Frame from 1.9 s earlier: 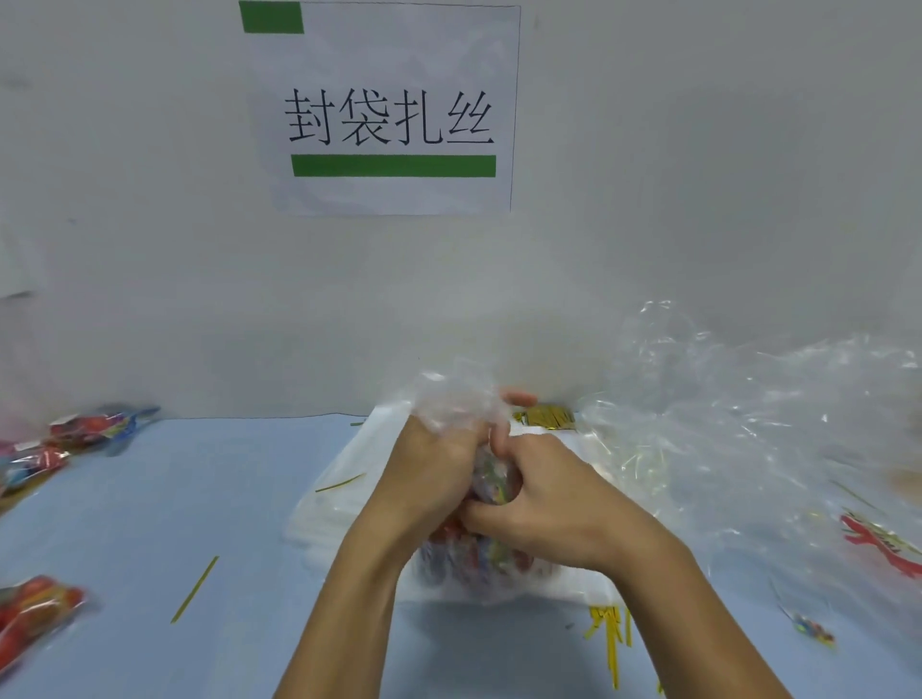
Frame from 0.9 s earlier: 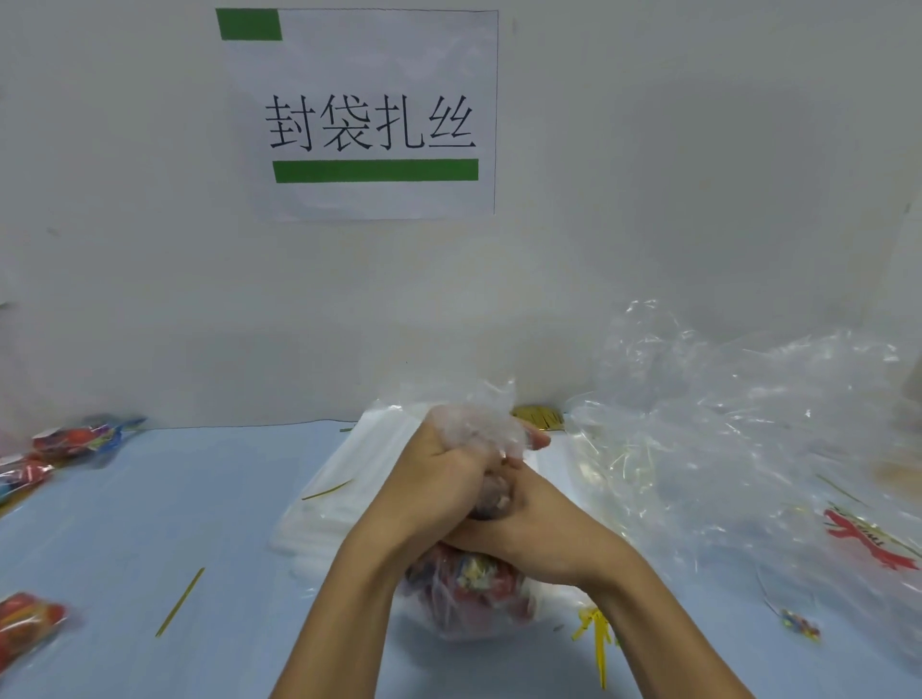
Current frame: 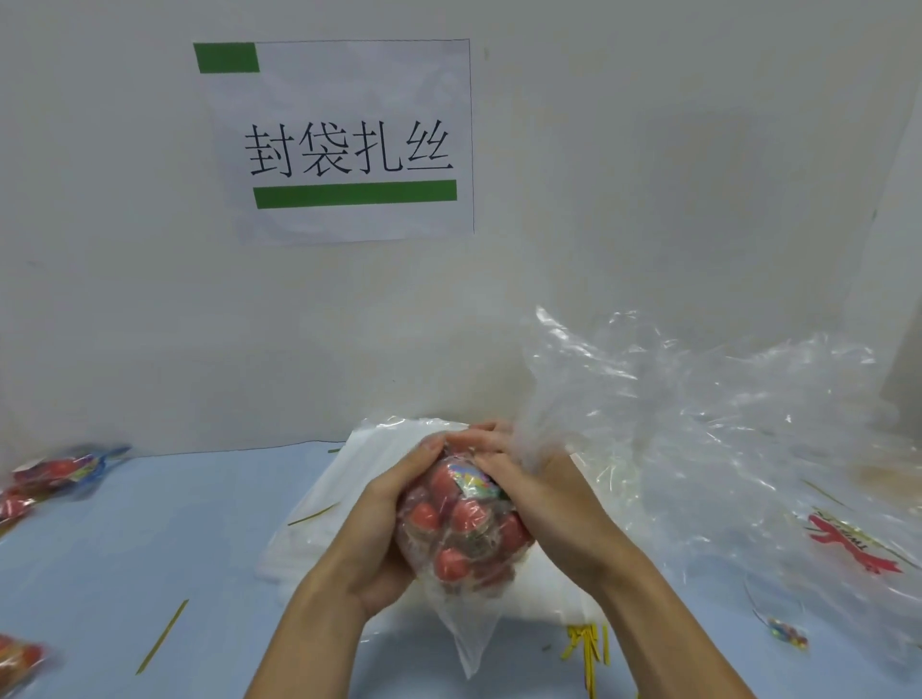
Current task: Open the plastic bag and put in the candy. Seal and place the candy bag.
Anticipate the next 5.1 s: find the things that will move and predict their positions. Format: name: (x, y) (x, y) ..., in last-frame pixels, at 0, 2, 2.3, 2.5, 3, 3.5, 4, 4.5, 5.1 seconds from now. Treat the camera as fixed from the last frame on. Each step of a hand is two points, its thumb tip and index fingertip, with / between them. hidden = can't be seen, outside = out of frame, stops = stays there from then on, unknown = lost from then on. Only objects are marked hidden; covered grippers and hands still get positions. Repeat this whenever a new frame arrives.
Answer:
clear plastic bag of candy: (464, 522) hidden (489, 481) (512, 474) (468, 474) (522, 465) (475, 473) (528, 488) (492, 569)

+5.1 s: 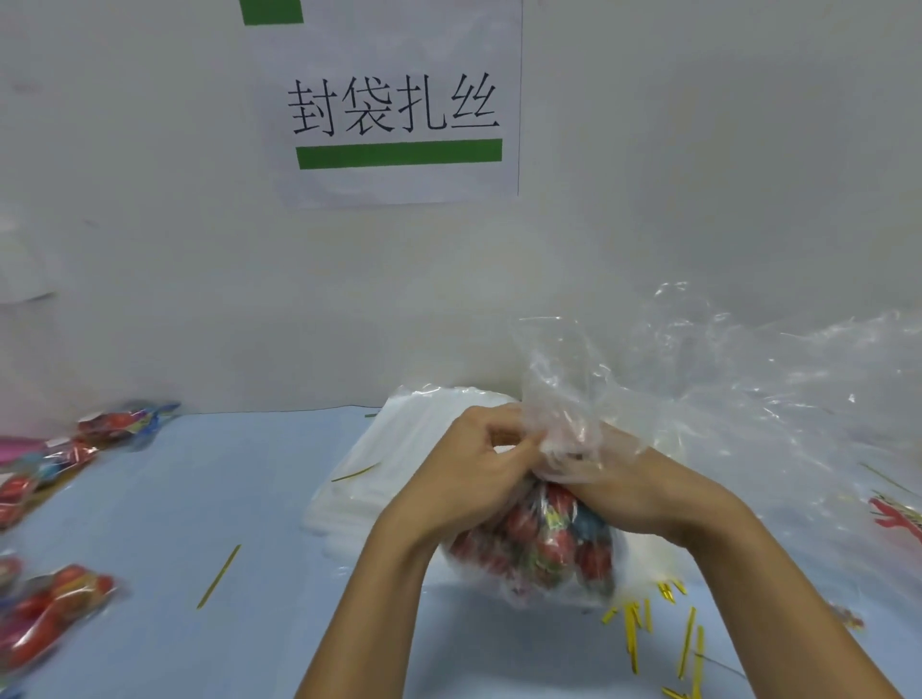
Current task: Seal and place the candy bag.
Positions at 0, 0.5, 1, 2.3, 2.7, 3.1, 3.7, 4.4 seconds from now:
clear plastic bag of candy: (539, 530) (507, 509) (419, 480) (404, 462) (514, 502) (534, 515) (535, 510) (533, 504)
gold twist tie: hidden hidden hidden (469, 385) (519, 428) (522, 431) (528, 437) hidden
left hand: (549, 426)/(573, 445) (496, 410)/(519, 436) (396, 376)/(409, 383) (380, 357)/(393, 379) (507, 396)/(518, 414) (532, 404)/(551, 420) (521, 403)/(543, 414) (509, 404)/(537, 411)
right hand: (516, 455)/(492, 462) (495, 425)/(486, 446) (492, 420)/(465, 420) (473, 388)/(464, 401) (534, 427)/(525, 438) (519, 419)/(514, 445) (524, 419)/(522, 457) (518, 419)/(513, 447)

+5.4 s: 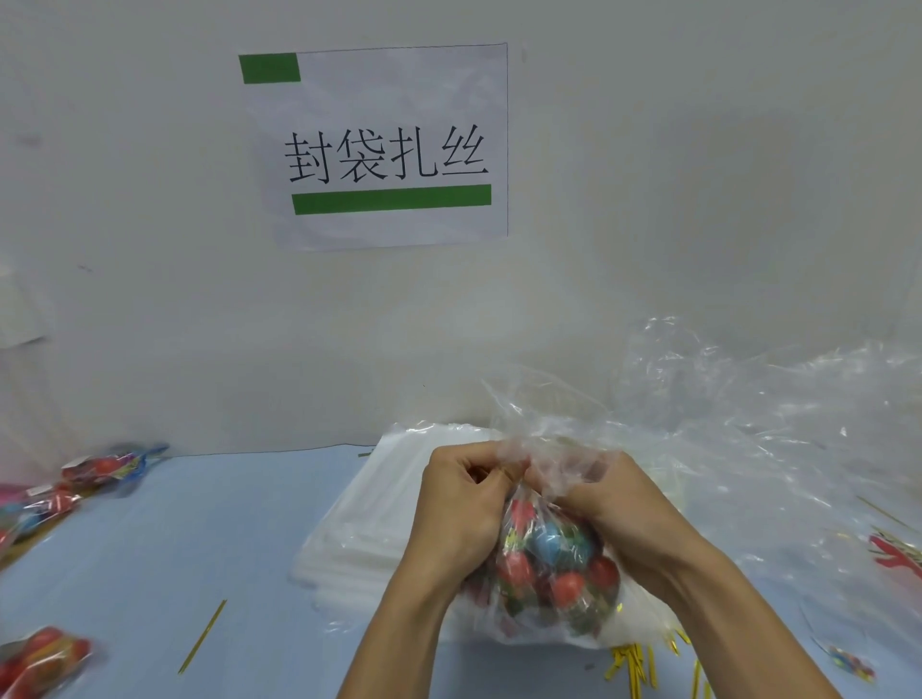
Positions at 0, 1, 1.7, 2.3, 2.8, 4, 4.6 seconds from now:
clear plastic bag of candy: (547, 562) (570, 574) (522, 617) (529, 568) (537, 572) (547, 544) (571, 534)
gold twist tie: hidden hidden hidden (520, 491) (522, 490) hidden (636, 491)
left hand: (527, 442)/(554, 460) (558, 448)/(565, 461) (498, 454)/(502, 451) (523, 487)/(515, 496) (526, 478)/(537, 482) (524, 470)/(535, 487) (518, 435)/(544, 444)
right hand: (524, 487)/(514, 473) (534, 478)/(535, 507) (492, 524)/(483, 542) (522, 483)/(529, 515) (526, 478)/(531, 514) (530, 461)/(550, 497) (570, 475)/(570, 499)

